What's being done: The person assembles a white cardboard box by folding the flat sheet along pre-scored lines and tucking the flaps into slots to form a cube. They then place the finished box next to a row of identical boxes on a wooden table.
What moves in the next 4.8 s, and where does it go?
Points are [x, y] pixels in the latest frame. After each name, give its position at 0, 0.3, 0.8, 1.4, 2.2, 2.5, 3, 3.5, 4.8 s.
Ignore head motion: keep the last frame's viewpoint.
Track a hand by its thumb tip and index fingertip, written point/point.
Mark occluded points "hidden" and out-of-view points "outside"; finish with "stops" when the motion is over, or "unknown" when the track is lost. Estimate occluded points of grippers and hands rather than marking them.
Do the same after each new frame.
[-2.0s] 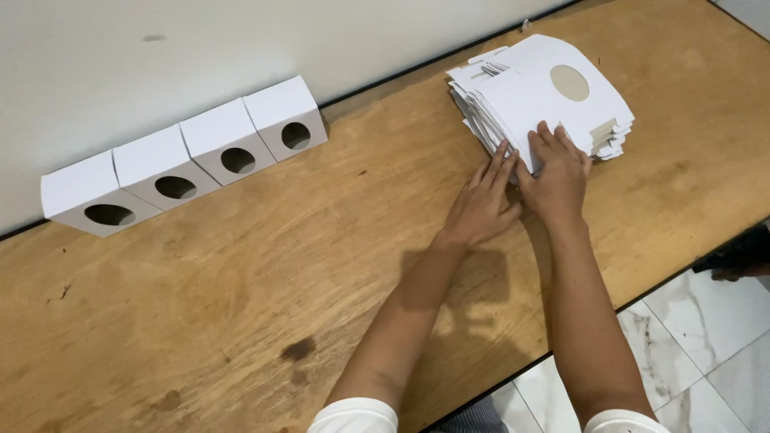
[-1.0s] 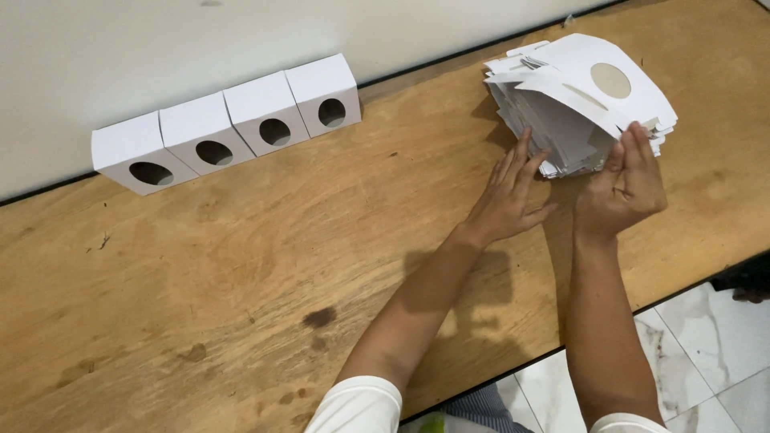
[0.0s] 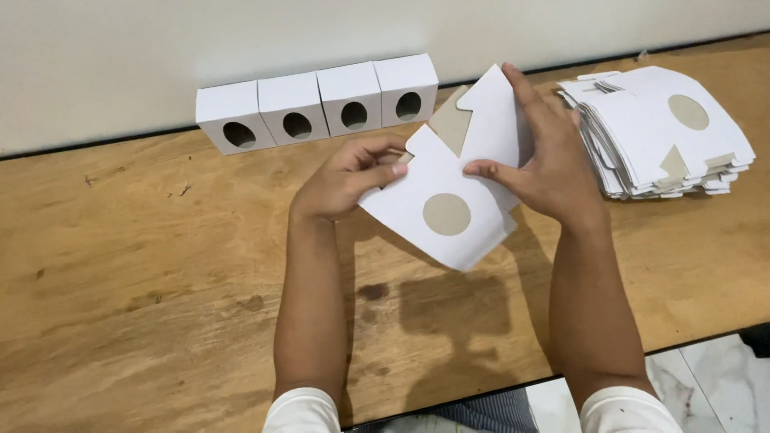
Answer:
white cardboard box blank with oval window: [463, 174] [422, 147] [391, 127] [400, 123] [408, 130] [427, 130] [421, 118] [422, 183] [395, 177]
left hand: [407, 169]/[422, 157] [372, 167]/[363, 90] [368, 133]/[329, 81] [372, 138]/[323, 79] [394, 147]/[299, 67] [347, 132]/[322, 72] [350, 102]/[255, 74] [406, 160]/[408, 167] [352, 146]/[344, 161]
right hand: [465, 169]/[505, 66] [450, 114]/[524, 42] [391, 165]/[445, 60] [400, 163]/[466, 59] [419, 162]/[510, 50] [445, 153]/[503, 55] [483, 117]/[502, 160] [414, 178]/[408, 161] [429, 142]/[436, 153]

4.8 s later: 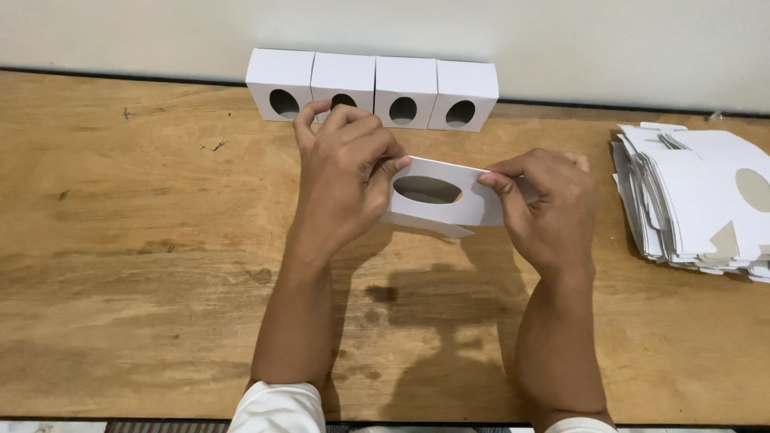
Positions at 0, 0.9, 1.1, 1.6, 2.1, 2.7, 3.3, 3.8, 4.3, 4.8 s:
white cardboard box blank with oval window: [443, 196] [483, 184] [491, 187] [457, 214] [448, 227] [422, 224] [407, 227] [427, 217] [428, 203] [469, 131]
left hand: [407, 155]/[395, 168] [445, 271]/[456, 193] [446, 200]/[465, 200] [432, 199]/[419, 195] [446, 197]/[436, 198] [424, 187]/[410, 189] [399, 191]/[383, 196] [412, 180]/[394, 186] [409, 165]/[391, 130] [391, 125]/[316, 54]
right hand: [486, 168]/[490, 180] [585, 140]/[572, 138] [589, 134]/[569, 136] [475, 234]/[489, 205] [469, 202]/[473, 209] [444, 194]/[451, 198] [436, 200]/[436, 205] [469, 193]/[471, 201] [491, 173]/[494, 178] [578, 160]/[575, 171]

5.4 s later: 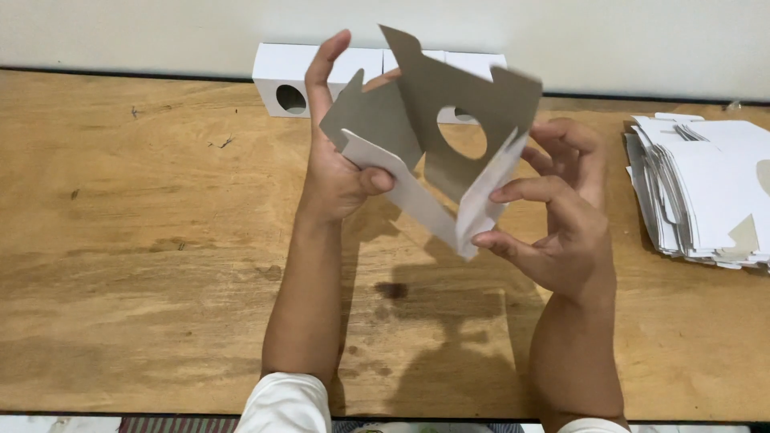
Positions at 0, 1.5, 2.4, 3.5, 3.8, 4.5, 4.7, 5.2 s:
white cardboard box blank with oval window: [433, 142] [501, 124] [483, 132] [452, 179] [456, 179] [455, 173] [448, 170] [449, 179]
left hand: [381, 190]/[340, 36] [479, 197]/[381, 52] [449, 232]/[426, 64] [396, 170]/[463, 135] [406, 175]/[469, 116] [405, 130]/[415, 130] [406, 132]/[419, 131] [414, 121]/[428, 132]
right hand: [478, 237]/[496, 199] [555, 206]/[565, 141] [511, 226]/[548, 153] [484, 232]/[512, 159] [479, 227]/[505, 161] [493, 194]/[507, 146] [488, 192]/[494, 151] [469, 214]/[464, 190]

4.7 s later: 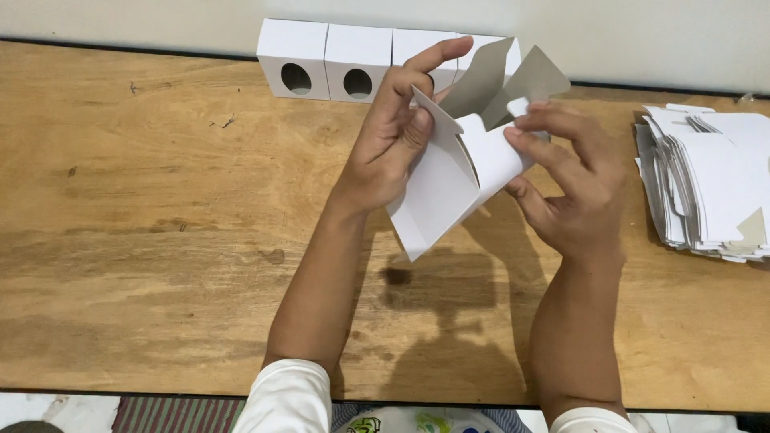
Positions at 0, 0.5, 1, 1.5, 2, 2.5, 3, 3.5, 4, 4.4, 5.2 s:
white cardboard box blank with oval window: [464, 150] [463, 161] [500, 130] [511, 122] [494, 125] [491, 133] [501, 131] [494, 124] [511, 146] [519, 151] [499, 152]
left hand: [423, 109]/[436, 108] [431, 98]/[443, 111] [507, 183]/[470, 171] [492, 148]/[467, 156] [485, 137]/[450, 152] [479, 138]/[447, 141] [478, 137]/[483, 125] [436, 115]/[461, 121] [458, 131]/[477, 146] [475, 133]/[490, 150] [431, 137]/[464, 122]
right hand: [504, 175]/[512, 132] [480, 198]/[476, 173] [495, 163]/[494, 169] [497, 155]/[495, 157] [511, 146]/[517, 140] [517, 148]/[518, 146] [514, 149]/[521, 142] [624, 166]/[641, 109] [578, 175]/[589, 129] [599, 178]/[583, 120] [538, 195]/[548, 129]

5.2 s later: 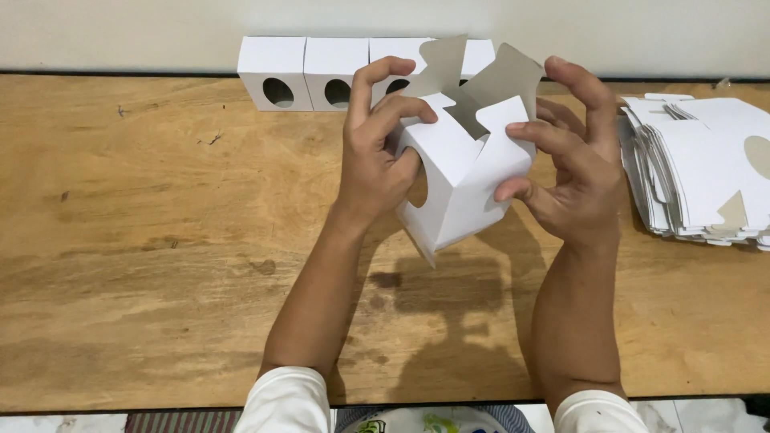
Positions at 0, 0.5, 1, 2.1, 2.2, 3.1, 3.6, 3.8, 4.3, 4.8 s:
white cardboard box blank with oval window: [467, 154] [464, 151] [455, 151] [472, 143] [471, 143] [476, 125] [515, 95] [515, 91] [491, 89] [496, 91]
left hand: [402, 143]/[431, 126] [423, 166]/[459, 126] [468, 158]/[466, 146] [481, 185]/[470, 189] [479, 185]/[471, 187] [487, 203]/[484, 200] [493, 198]/[425, 79] [492, 191]/[436, 81] [490, 184]/[457, 104] [488, 173]/[445, 88]
right hand: [505, 193]/[511, 129] [506, 168]/[498, 141] [490, 158]/[494, 122] [509, 159]/[511, 149] [518, 168]/[519, 138] [505, 151]/[498, 163] [520, 138]/[573, 134] [534, 133]/[523, 140] [512, 151]/[504, 128] [510, 148]/[516, 121]

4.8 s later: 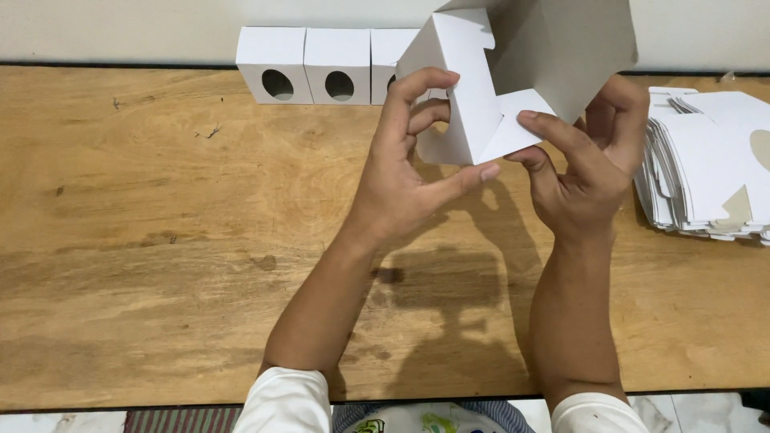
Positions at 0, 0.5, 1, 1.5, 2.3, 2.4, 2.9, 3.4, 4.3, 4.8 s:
white cardboard box blank with oval window: [505, 82] [511, 79] [499, 74] [489, 97] [468, 117] [461, 105] [515, 113] [509, 141] [470, 76] [509, 47]
left hand: [498, 167]/[453, 79] [490, 180]/[446, 85] [488, 161]/[446, 86] [425, 112]/[394, 58] [426, 106]/[422, 46] [420, 95]/[405, 36] [439, 127]/[447, 95] [470, 152]/[484, 96] [418, 122]/[431, 161] [476, 140]/[436, 67]
right hand: [519, 142]/[524, 113] [514, 150]/[536, 116] [505, 150]/[530, 110] [525, 159]/[546, 107] [524, 152]/[521, 119] [528, 149]/[525, 118] [552, 129]/[548, 113] [561, 139]/[530, 160] [482, 159]/[559, 85] [516, 145]/[575, 86]

